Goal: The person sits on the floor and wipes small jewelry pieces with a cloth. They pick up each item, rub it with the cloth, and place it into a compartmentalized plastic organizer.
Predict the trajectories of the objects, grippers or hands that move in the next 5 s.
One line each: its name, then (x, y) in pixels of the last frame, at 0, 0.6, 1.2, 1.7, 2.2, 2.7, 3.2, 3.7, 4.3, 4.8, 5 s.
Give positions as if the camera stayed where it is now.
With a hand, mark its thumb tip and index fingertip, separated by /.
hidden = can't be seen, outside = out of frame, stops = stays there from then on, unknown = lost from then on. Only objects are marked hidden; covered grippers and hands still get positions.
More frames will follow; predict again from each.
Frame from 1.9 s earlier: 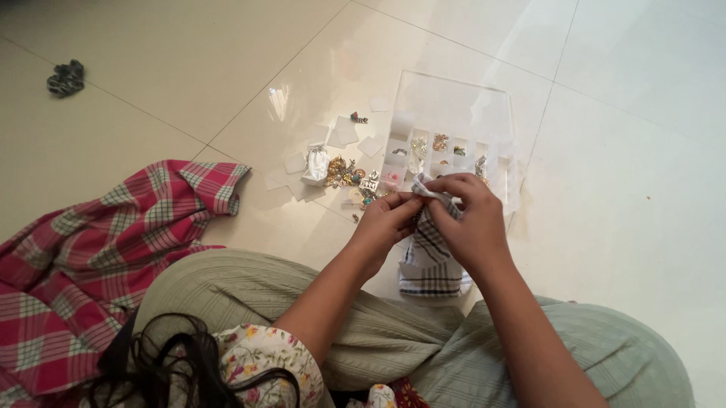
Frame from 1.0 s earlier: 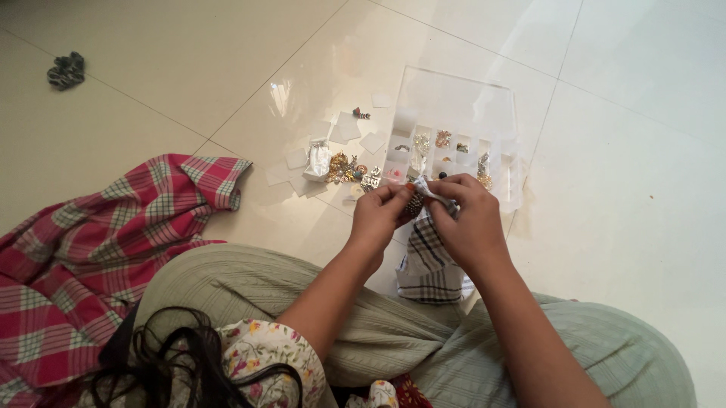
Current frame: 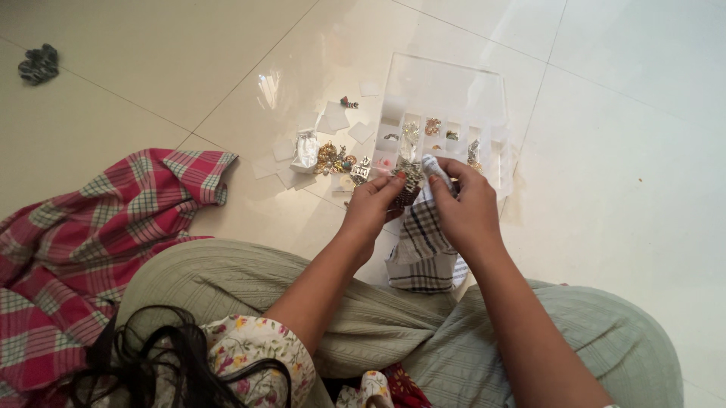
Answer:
ornate silver earring: (407, 180) (400, 197) (398, 169) (400, 174) (401, 179) (400, 193) (402, 165) (388, 156) (394, 165) (394, 158) (390, 158)
left hand: (400, 179)/(410, 184) (398, 175)/(408, 189) (386, 168)/(396, 185) (412, 188)/(409, 196) (401, 176)/(403, 188) (397, 173)/(406, 183) (391, 171)/(401, 178) (394, 163)/(397, 168) stops
right hand: (433, 176)/(435, 162) (422, 187)/(413, 170) (414, 198)/(402, 187) (426, 186)/(418, 174) (429, 183)/(422, 172) (423, 187)/(412, 176) (418, 191)/(407, 178) (415, 197)/(405, 187) (423, 175)/(413, 162) (412, 193)/(403, 181) (409, 196)/(399, 184)

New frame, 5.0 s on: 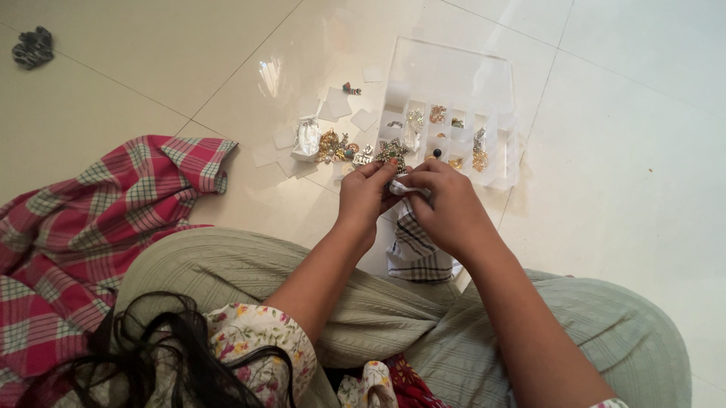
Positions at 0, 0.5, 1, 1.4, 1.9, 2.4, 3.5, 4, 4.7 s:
white checkered cloth: (414, 238) (417, 230) (418, 223) (418, 225) (423, 223) (413, 234) (423, 212) (416, 219) (413, 230)
ornate silver earring: (392, 155) (384, 155) (410, 154) (408, 155) (403, 160) (400, 152) (413, 149) (410, 147) (393, 142)
left hand: (392, 162)/(400, 168) (387, 159)/(393, 162) (418, 163)/(423, 166) (414, 162)/(417, 170) (398, 161)/(408, 163) (397, 158)/(404, 164) (414, 161)/(412, 163) (413, 156)/(420, 165) (397, 154)/(403, 154)
right hand: (411, 194)/(401, 182) (430, 178)/(424, 168) (433, 171)/(430, 156) (425, 175)/(423, 159) (440, 159)/(440, 156) (408, 195)/(407, 174) (451, 147)/(448, 147) (424, 164)/(434, 157) (414, 184)/(421, 174)

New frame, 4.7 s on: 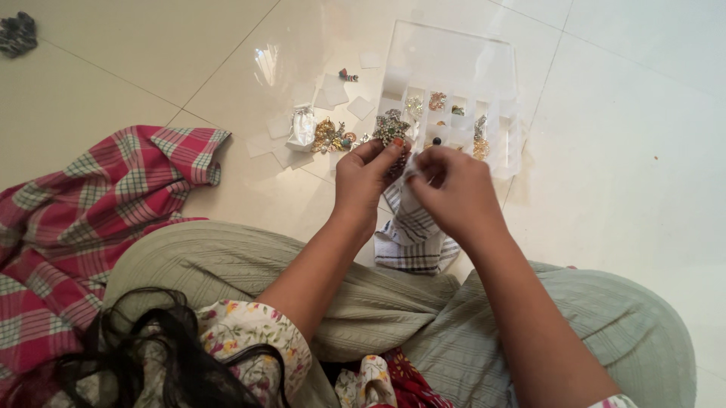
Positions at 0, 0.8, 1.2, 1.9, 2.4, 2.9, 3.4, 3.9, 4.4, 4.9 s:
white checkered cloth: (413, 223) (417, 217) (416, 221) (419, 225) (423, 214) (419, 219) (412, 232) (429, 210) (426, 219) (439, 213)
ornate silver earring: (392, 134) (410, 136) (403, 132) (399, 132) (402, 144) (411, 143) (399, 136) (404, 149) (420, 169) (429, 178)
left hand: (396, 146)/(403, 146) (410, 150)/(415, 153) (404, 143)/(411, 151) (411, 142)/(409, 148) (415, 152)/(412, 159) (408, 164)/(412, 160) (396, 146)/(404, 145) (403, 149)/(411, 157) (418, 171)/(423, 180) (424, 182)/(425, 186)
right hand: (414, 176)/(421, 165) (422, 155)/(428, 152) (413, 172)/(422, 166) (427, 173)/(437, 163) (441, 150)/(449, 149) (424, 165)/(432, 150) (408, 180)/(412, 168) (459, 148)/(464, 144) (425, 165)/(426, 151) (458, 148)/(461, 148)

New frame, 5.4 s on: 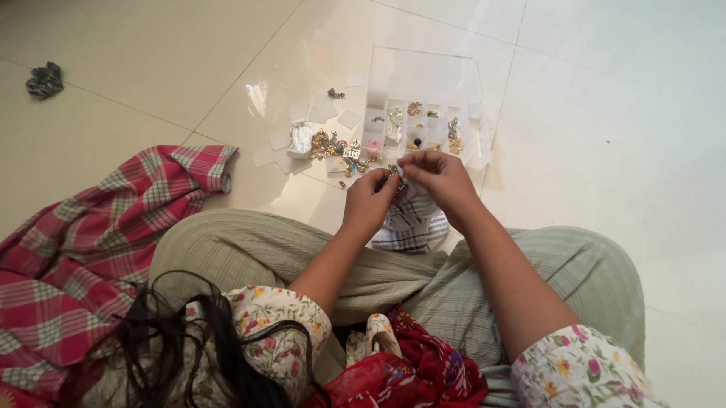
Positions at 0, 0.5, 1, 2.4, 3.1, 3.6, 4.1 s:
white checkered cloth: (413, 213) (413, 218) (410, 216) (404, 214) (420, 195) (402, 217) (401, 217)
ornate silver earring: (398, 181) (400, 188) (394, 184) (387, 179) (380, 180) (384, 190) (383, 189)
left hand: (396, 178)/(396, 187) (399, 180)/(400, 190) (393, 174)/(398, 182) (388, 168)/(392, 172) (374, 161)/(385, 167) (385, 170)/(394, 170) (383, 170)/(393, 170)
right hand: (407, 170)/(402, 163) (405, 168)/(402, 161) (403, 165)/(401, 159) (403, 165)/(408, 174) (473, 130)/(463, 134) (392, 179)/(394, 161) (394, 175)/(395, 159)

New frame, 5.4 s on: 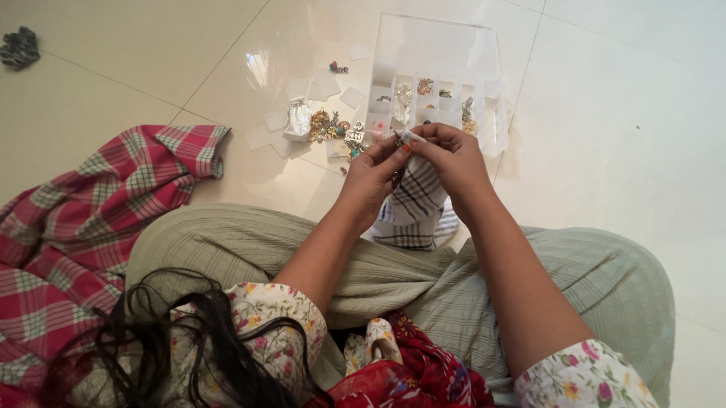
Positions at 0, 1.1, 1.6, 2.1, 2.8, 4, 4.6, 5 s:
ornate silver earring: (399, 150) (390, 134) (389, 139) (402, 153) (397, 176) (412, 173) (407, 179) (391, 142)
left hand: (405, 149)/(408, 138) (391, 138)/(397, 138) (396, 141)/(390, 136) (404, 160)/(396, 151) (399, 161)/(402, 149) (414, 157)/(415, 150) (412, 159)/(411, 155) (391, 140)/(395, 143)
right hand: (415, 144)/(410, 137) (405, 147)/(404, 137) (418, 139)/(411, 133) (416, 153)/(418, 144) (410, 157)/(411, 147) (429, 145)/(424, 145) (424, 152)/(417, 147) (403, 157)/(402, 149)

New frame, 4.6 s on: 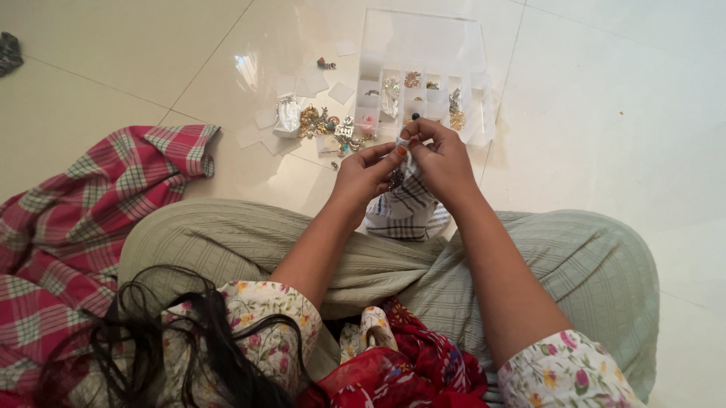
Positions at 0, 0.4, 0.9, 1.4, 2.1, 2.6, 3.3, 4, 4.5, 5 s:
ornate silver earring: (396, 173) (379, 137) (389, 156) (384, 144) (387, 138) (383, 139) (391, 146) (384, 154) (388, 158) (379, 153)
left hand: (400, 153)/(400, 149) (379, 135)/(383, 138) (385, 140)/(390, 140) (382, 138)/(382, 134) (392, 142)/(389, 143) (389, 141)/(383, 139) (400, 155)/(400, 144) (391, 160)/(390, 147) (391, 155)/(383, 146) (387, 159)/(387, 148)
right hand: (412, 146)/(404, 142) (391, 152)/(390, 144) (398, 149)/(400, 146) (407, 138)/(401, 131) (400, 143)/(398, 139) (402, 141)/(398, 137) (409, 140)/(410, 138) (397, 153)/(399, 140) (403, 148)/(406, 139) (392, 157)/(392, 145)

